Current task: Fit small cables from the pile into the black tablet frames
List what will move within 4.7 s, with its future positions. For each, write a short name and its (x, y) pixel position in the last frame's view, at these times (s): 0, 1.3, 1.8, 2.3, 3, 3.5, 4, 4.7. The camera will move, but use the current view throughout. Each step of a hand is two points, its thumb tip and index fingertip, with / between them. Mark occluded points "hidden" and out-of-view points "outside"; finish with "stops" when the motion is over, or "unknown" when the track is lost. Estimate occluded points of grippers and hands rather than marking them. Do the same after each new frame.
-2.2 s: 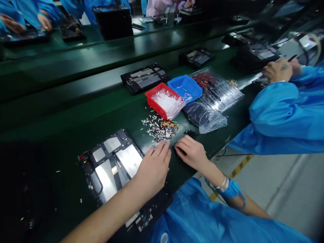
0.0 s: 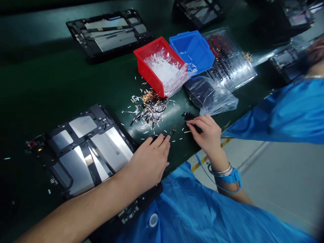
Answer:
small black flex cable with gold tip: (163, 134) (165, 134) (165, 137) (164, 137) (164, 137) (165, 136) (164, 137) (133, 120)
left hand: (167, 162)/(169, 145) (164, 143)/(177, 141) (169, 157)/(171, 143) (167, 158)/(171, 143) (167, 159)/(170, 144) (166, 159)/(169, 143) (165, 158)/(169, 144) (132, 126)/(142, 119)
right hand: (189, 122)/(186, 124) (173, 136)/(173, 138) (174, 130)/(172, 131) (177, 137)/(171, 132) (178, 136)/(171, 130) (182, 131)/(173, 129) (179, 131)/(171, 133) (163, 139)/(163, 141)

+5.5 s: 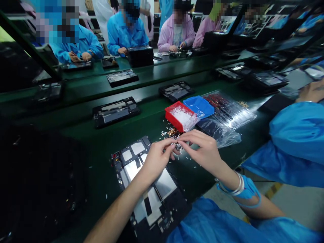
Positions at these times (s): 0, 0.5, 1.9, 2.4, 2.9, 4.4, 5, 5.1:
black tablet frame with silver panels: (116, 111) (116, 111) (105, 113) (117, 112) (120, 114) (151, 182) stops
small black flex cable with gold tip: (176, 141) (166, 134) (178, 122) (178, 124) (176, 127) (122, 186) (125, 183) (124, 182)
left hand: (176, 145)/(182, 145) (166, 133)/(168, 141) (90, 110)/(86, 110) (89, 114)/(103, 118) (105, 126)/(106, 124) (124, 219)/(123, 196) (126, 218)/(124, 194) (129, 218)/(127, 190)
right hand: (180, 141)/(177, 144) (173, 128)/(169, 129) (183, 124)/(178, 121) (182, 127)/(176, 126) (180, 126)/(176, 126) (122, 177)/(124, 176) (124, 173)/(127, 173) (123, 172)/(127, 173)

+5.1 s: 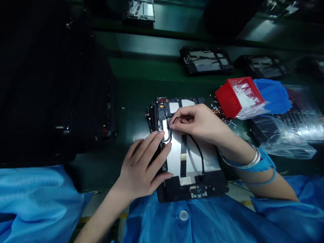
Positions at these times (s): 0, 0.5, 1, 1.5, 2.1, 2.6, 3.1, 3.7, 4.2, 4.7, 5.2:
black tablet frame with silver panels: (189, 148) (189, 148) (189, 148) (189, 148) (189, 148) (176, 77) (142, 40) (119, 43) stops
black tablet frame with silver panels: (207, 61) (207, 61) (207, 61) (207, 61) (207, 61) (207, 61) (207, 61) (175, 55) (177, 70) (166, 144) (164, 154)
small black flex cable with gold tip: (170, 136) (170, 134) (168, 129) (168, 129) (171, 134) (163, 50) hidden hidden hidden hidden hidden
left hand: (171, 169)/(170, 144) (174, 169)/(172, 141) (175, 166)/(173, 140) (174, 165)/(174, 141) (155, 160)/(156, 142) (156, 110)/(157, 100) (159, 39)/(154, 33) (177, 50)/(181, 52) (200, 54)/(204, 58) (184, 209)/(155, 151) (164, 147)/(146, 135)
right hand: (169, 126)/(172, 128) (171, 125)/(170, 127) (169, 121)/(170, 123) (169, 121)/(170, 123) (218, 137)/(217, 127) (240, 123)/(224, 105) (243, 126)/(232, 121) (242, 128)/(229, 130) (228, 111)/(218, 103) (241, 128)/(220, 114) (238, 133)/(233, 133)

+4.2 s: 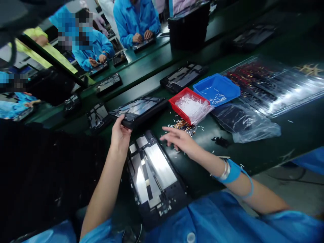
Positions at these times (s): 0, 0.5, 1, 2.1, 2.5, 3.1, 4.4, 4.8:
black tablet frame with silver panels: (139, 110) (132, 186) (142, 186) (146, 178) stops
left hand: (123, 114)/(123, 117) (96, 235)/(110, 193) (123, 185)/(119, 177) (183, 145)/(180, 129) (183, 163)/(191, 153) (182, 165)/(188, 153) (187, 166)/(193, 152) (196, 181)/(205, 165)
right hand: (163, 135)/(160, 128) (141, 160)/(142, 149) (197, 140)/(196, 140) (199, 148)/(192, 140) (203, 139)/(201, 140) (215, 156)/(215, 160) (217, 159)/(217, 162) (262, 145)/(260, 147)

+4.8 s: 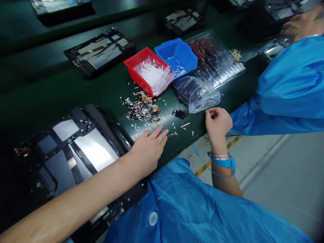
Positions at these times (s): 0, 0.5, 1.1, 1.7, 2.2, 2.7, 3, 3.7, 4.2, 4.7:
small black flex cable with gold tip: (170, 134) (165, 134) (161, 133) (157, 134) (158, 135) (158, 135) (150, 123) (127, 118) (115, 110) (102, 106)
left hand: (157, 155)/(165, 137) (162, 151)/(166, 138) (161, 154)/(166, 142) (162, 157)/(169, 140) (160, 155)/(167, 139) (161, 156)/(168, 139) (142, 137)/(151, 124) (125, 119)/(127, 132) (112, 115)/(125, 116) (108, 110)/(108, 90)
right hand: (207, 113)/(206, 114) (179, 125)/(179, 129) (178, 128)/(177, 131) (170, 129)/(169, 132) (171, 134)/(167, 133) (172, 135)/(167, 132) (164, 137)/(164, 138) (137, 115)/(137, 119) (117, 97)/(119, 106) (102, 106)/(98, 111)

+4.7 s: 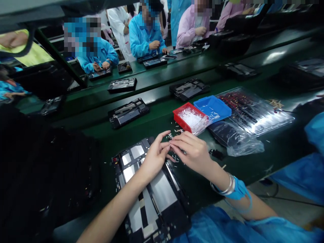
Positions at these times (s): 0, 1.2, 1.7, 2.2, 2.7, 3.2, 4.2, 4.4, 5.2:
black tablet frame with silver panels: (129, 113) (123, 113) (132, 110) (127, 111) (125, 104) (130, 163) (149, 194) stops
small black flex cable with gold tip: (170, 142) (184, 128) (187, 128) (187, 128) (184, 129) (187, 134) (122, 188) (122, 190) (124, 186)
left hand: (174, 145)/(171, 132) (114, 117)/(107, 112) (113, 114)/(112, 116) (115, 113)/(110, 112) (113, 105)/(109, 104) (102, 188)/(101, 180) (120, 236)/(122, 207) (122, 232)/(122, 206) (124, 230)/(128, 199)
right hand: (173, 144)/(169, 145) (188, 130)/(182, 126) (190, 129)/(185, 130) (190, 128)/(185, 128) (187, 129)/(183, 130) (188, 132)/(190, 132) (126, 190)/(121, 186) (125, 190)/(122, 188) (121, 181)/(126, 181)

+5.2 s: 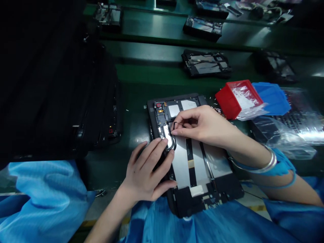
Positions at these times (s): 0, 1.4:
left hand: (175, 180)/(175, 153) (185, 160)/(179, 138)
right hand: (170, 132)/(176, 134) (188, 127)/(177, 126)

